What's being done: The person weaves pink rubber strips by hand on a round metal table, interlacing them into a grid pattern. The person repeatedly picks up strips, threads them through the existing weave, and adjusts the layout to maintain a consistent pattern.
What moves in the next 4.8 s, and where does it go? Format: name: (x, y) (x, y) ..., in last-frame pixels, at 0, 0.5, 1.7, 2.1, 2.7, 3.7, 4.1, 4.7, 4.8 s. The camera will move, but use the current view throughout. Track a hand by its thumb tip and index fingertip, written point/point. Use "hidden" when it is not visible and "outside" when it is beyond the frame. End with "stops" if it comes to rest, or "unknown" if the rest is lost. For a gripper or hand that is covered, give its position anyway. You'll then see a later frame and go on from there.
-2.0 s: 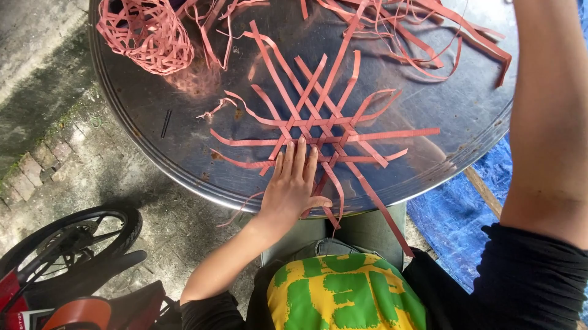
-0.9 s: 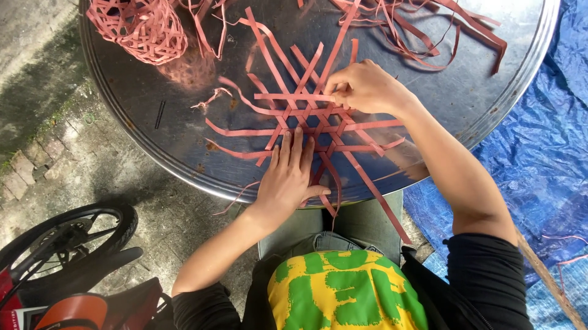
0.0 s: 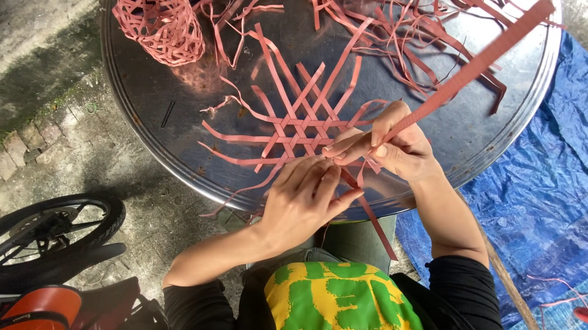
pink woven strip lattice: (310, 139) (310, 139) (310, 139) (310, 139) (333, 152) (337, 147) (332, 152) (327, 153) (325, 153)
long pink rubber strip: (441, 94) (451, 190) (447, 52) (375, 74) (371, 65) (400, 76) (356, 103) (344, 112) (341, 113)
left hand: (365, 193)/(335, 170) (316, 183)/(337, 164) (257, 207)/(242, 148) (315, 100)/(320, 83) (343, 113)/(343, 65) (349, 122)/(358, 119) (347, 127)/(359, 125) (305, 128)/(304, 108) (307, 133)/(286, 103)
right hand: (377, 151)/(380, 146) (387, 177)/(383, 184) (423, 92)/(419, 86) (378, 86)/(373, 81) (371, 76)/(371, 69) (398, 80)/(398, 75) (373, 105)/(364, 104) (367, 117)/(361, 118) (363, 118)/(363, 120)

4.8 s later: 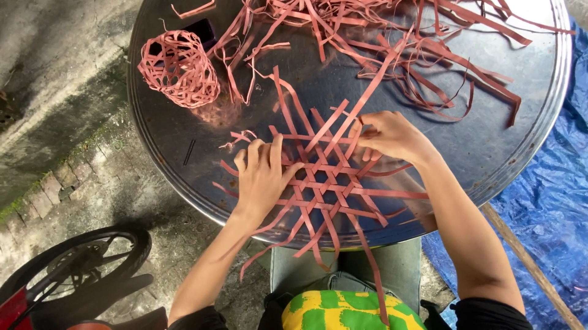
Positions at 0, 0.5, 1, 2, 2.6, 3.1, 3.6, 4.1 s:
left hand: (302, 161)/(279, 136) (297, 162)/(271, 132) (298, 157)/(295, 137) (292, 151)/(296, 131) (283, 154)/(288, 142) (286, 153)/(290, 141) (302, 152)/(295, 139) (320, 183)/(297, 139)
right hand: (354, 143)/(354, 145) (357, 144)/(349, 143) (355, 145)/(355, 139) (380, 130)/(360, 124) (340, 132)/(342, 139) (341, 140)/(349, 139) (349, 155)/(356, 139) (348, 143)/(353, 142)

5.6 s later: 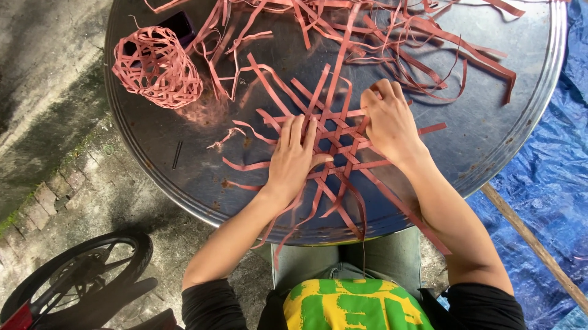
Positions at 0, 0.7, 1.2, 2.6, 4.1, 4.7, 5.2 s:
left hand: (335, 158)/(314, 118) (333, 157)/(290, 120) (337, 153)/(290, 108) (326, 159)/(286, 99) (331, 159)/(292, 112) (335, 159)/(311, 108) (331, 157)/(307, 114)
right hand: (369, 117)/(369, 112) (369, 116)/(372, 113) (369, 114)/(375, 112) (370, 119)/(375, 120) (371, 110)/(370, 112) (362, 109)/(364, 114) (334, 136)/(341, 110)

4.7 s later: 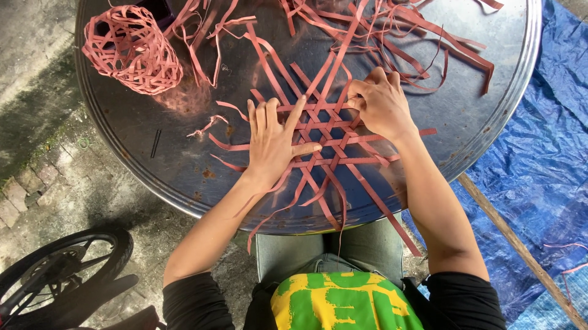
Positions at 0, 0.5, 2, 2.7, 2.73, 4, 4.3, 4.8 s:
left hand: (324, 148)/(301, 96) (320, 146)/(296, 103) (319, 147)/(309, 108) (321, 146)/(310, 108) (321, 147)/(310, 108) (319, 116)/(315, 107) stops
right hand: (351, 99)/(352, 104) (324, 125)/(330, 99) (319, 101)/(330, 94) (327, 98)/(330, 97) (327, 98)/(330, 98) (334, 93)/(322, 87) (327, 91)/(319, 84) (318, 87)/(317, 88)

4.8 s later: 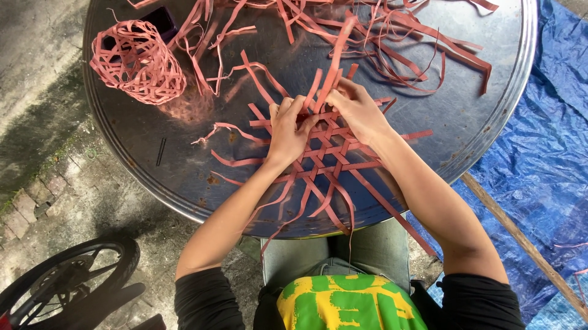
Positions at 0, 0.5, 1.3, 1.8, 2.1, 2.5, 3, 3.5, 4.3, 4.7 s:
pink woven strip lattice: (320, 147) (318, 147) (316, 149) (319, 154) (321, 154) (322, 153) (319, 156) stops
long pink rubber strip: (324, 116) (322, 116) (321, 117) (326, 121) (326, 122) (327, 122) (325, 125) (324, 127) (321, 129) (318, 130)
left hand: (317, 117)/(312, 113) (316, 114)/(304, 114) (296, 110)/(303, 111) (297, 114)/(309, 117) (305, 117)/(315, 117) (302, 112)/(306, 114) (302, 116)/(298, 106) (284, 124)/(293, 117) (301, 157)/(291, 131) (300, 155)/(291, 132)
right hand: (314, 93)/(314, 94) (310, 103)/(312, 91) (311, 110)/(305, 104) (315, 115)/(294, 91) (316, 101)/(300, 91) (306, 97)/(309, 100) (296, 118)/(299, 98) (309, 129)/(309, 116) (308, 137)/(312, 126) (309, 148)/(313, 124)

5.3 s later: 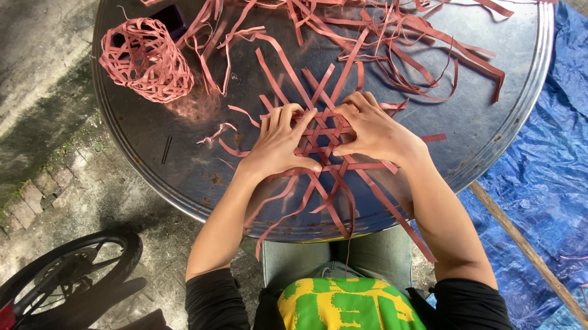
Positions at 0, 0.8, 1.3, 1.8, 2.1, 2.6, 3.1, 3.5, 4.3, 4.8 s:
left hand: (324, 173)/(315, 112) (323, 148)/(316, 110) (324, 149)/(317, 111) (325, 148)/(316, 111) (325, 149)/(316, 112) (325, 156)/(315, 114) (311, 187)/(312, 132) (312, 181)/(314, 134) (310, 178)/(312, 135) (306, 182)/(312, 135)
right hand: (336, 156)/(336, 118) (336, 149)/(335, 112) (336, 148)/(336, 113) (337, 149)/(336, 113) (337, 149)/(337, 114) (334, 153)/(335, 117) (345, 182)/(338, 134) (354, 178)/(333, 132) stops

